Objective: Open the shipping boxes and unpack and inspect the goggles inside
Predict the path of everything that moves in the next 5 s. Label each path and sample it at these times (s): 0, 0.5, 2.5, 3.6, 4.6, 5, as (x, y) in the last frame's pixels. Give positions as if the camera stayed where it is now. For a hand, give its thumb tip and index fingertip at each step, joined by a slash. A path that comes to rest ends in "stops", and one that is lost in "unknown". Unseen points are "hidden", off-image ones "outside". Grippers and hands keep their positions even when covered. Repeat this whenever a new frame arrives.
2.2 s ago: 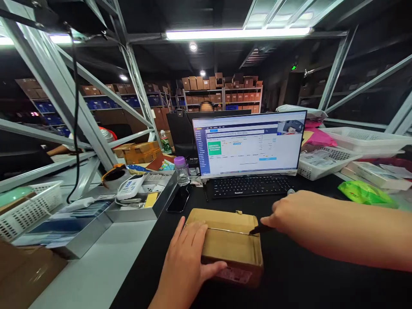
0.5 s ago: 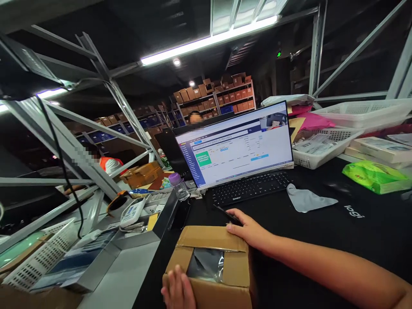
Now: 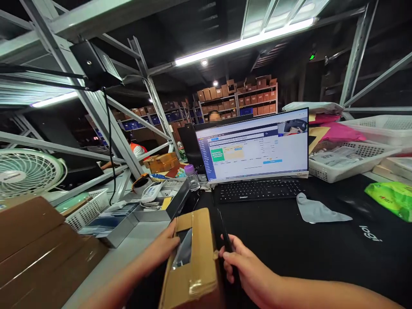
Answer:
brown cardboard shipping box: (192, 262) (200, 250) (194, 253) (201, 251) (194, 255) (197, 255)
black utility knife: (227, 245) (247, 205) (301, 174) hidden hidden hidden
frosted plastic bag with dark item: (183, 249) (183, 249) (183, 249) (183, 249) (221, 213) (209, 224)
left hand: (180, 240)/(190, 219) (210, 225)/(223, 219) (177, 271)/(177, 283) (179, 273)/(156, 241) (164, 266)/(176, 245) (192, 238)/(187, 202)
right hand: (225, 250)/(220, 236) (247, 199)/(239, 207) (298, 179)/(298, 179) (241, 273)/(237, 276) (244, 188)/(233, 191) (225, 203)/(213, 209)

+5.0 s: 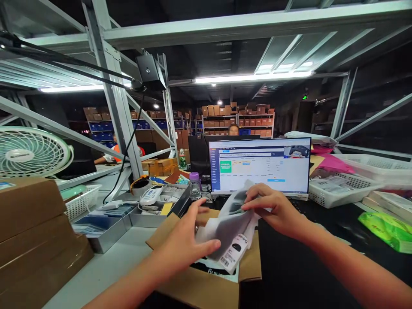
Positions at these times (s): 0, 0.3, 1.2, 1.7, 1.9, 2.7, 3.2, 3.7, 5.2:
frosted plastic bag with dark item: (232, 227) (240, 222) (261, 209) (274, 201) (272, 203) (270, 270) (286, 253) (281, 215) hidden
left hand: (215, 240)/(206, 205) (217, 237)/(219, 231) (229, 199)/(218, 197) (252, 207)/(226, 193) (245, 206)/(229, 198) outside/(255, 291) (243, 231)/(251, 226) (274, 193)/(266, 200) unknown
right hand: (253, 207)/(242, 211) (264, 207)/(252, 191) (322, 184)/(307, 192) (322, 182)/(313, 195) (313, 195)/(298, 196) (298, 231)/(284, 226) (314, 280)/(283, 222) (301, 215)/(300, 220) unknown

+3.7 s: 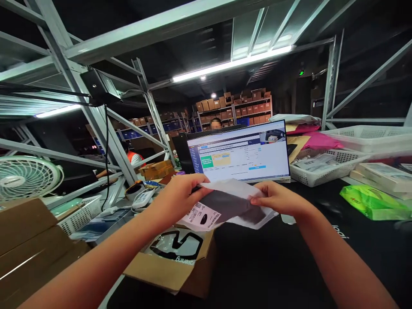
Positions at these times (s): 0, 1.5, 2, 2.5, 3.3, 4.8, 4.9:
brown cardboard shipping box: (177, 256) hidden hidden (175, 248) (155, 259) (173, 244) (173, 244)
frosted plastic bag with dark item: (225, 204) hidden hidden (228, 221) stops
silver box sleeve with goggles print: (175, 245) hidden hidden (153, 252) (128, 251) (161, 228) (158, 230)
scrap of clear tape: hidden hidden hidden hidden hidden (134, 225) (60, 263)

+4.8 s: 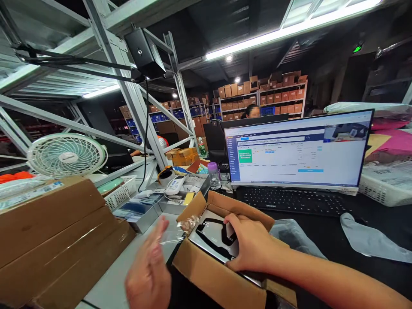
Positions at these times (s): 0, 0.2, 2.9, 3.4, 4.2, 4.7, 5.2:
brown cardboard shipping box: (225, 253) (225, 253) (157, 267) (152, 256) (144, 237) stops
frosted plastic bag with dark item: (295, 240) (295, 240) (295, 240) (295, 240) (269, 267) (201, 246) (205, 234)
silver box sleeve with goggles print: (222, 243) (220, 245) hidden (367, 266) (396, 280) (371, 266) (307, 243)
scrap of clear tape: (185, 227) (115, 258) hidden hidden hidden hidden hidden
left hand: (159, 246)/(164, 222) (121, 249)/(118, 229) (174, 287)/(174, 264) unknown

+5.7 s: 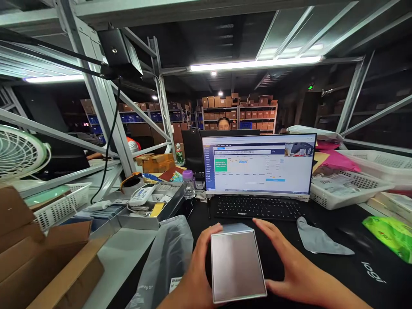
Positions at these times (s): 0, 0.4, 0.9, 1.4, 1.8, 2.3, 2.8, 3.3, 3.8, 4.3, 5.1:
silver box sleeve with goggles print: (236, 262) (230, 256) (239, 252) (238, 266) (240, 266) (234, 259) (238, 253) (267, 216) (252, 229) (262, 228) (241, 228)
left hand: (233, 289)/(217, 232) (232, 277)/(230, 234) (237, 290)/(241, 233) outside/(250, 240) outside/(248, 242) (218, 290)/(231, 232) (201, 263)/(200, 221) (232, 236)/(234, 186) (238, 256)/(253, 186) (242, 251)/(231, 174) (213, 203)/(198, 190)
right hand: (269, 283)/(256, 226) (258, 291)/(245, 245) (263, 288)/(248, 240) (265, 293)/(240, 265) (263, 306)/(236, 265) outside/(246, 232) (259, 282)/(259, 221) (271, 261)/(256, 215) (272, 306)/(244, 237) (301, 277)/(249, 241) (275, 270)/(252, 219)

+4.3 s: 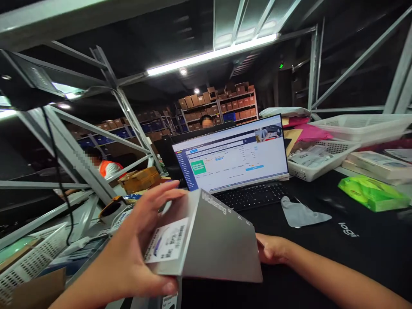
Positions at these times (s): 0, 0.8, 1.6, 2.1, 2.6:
silver box sleeve with goggles print: (206, 239) (205, 237) (183, 265) (159, 266) (181, 241)
silver inner box tray with black top: hidden hidden (243, 248) (281, 230) (275, 224)
left hand: (183, 272)/(179, 184) (182, 214)/(172, 202) (161, 256)/(163, 249) (147, 270)/(146, 255) (181, 253)/(171, 217)
right hand: (274, 264)/(229, 239) (254, 262)/(234, 214) (262, 246)/(242, 222) (309, 228)/(290, 209) (296, 222)/(290, 208)

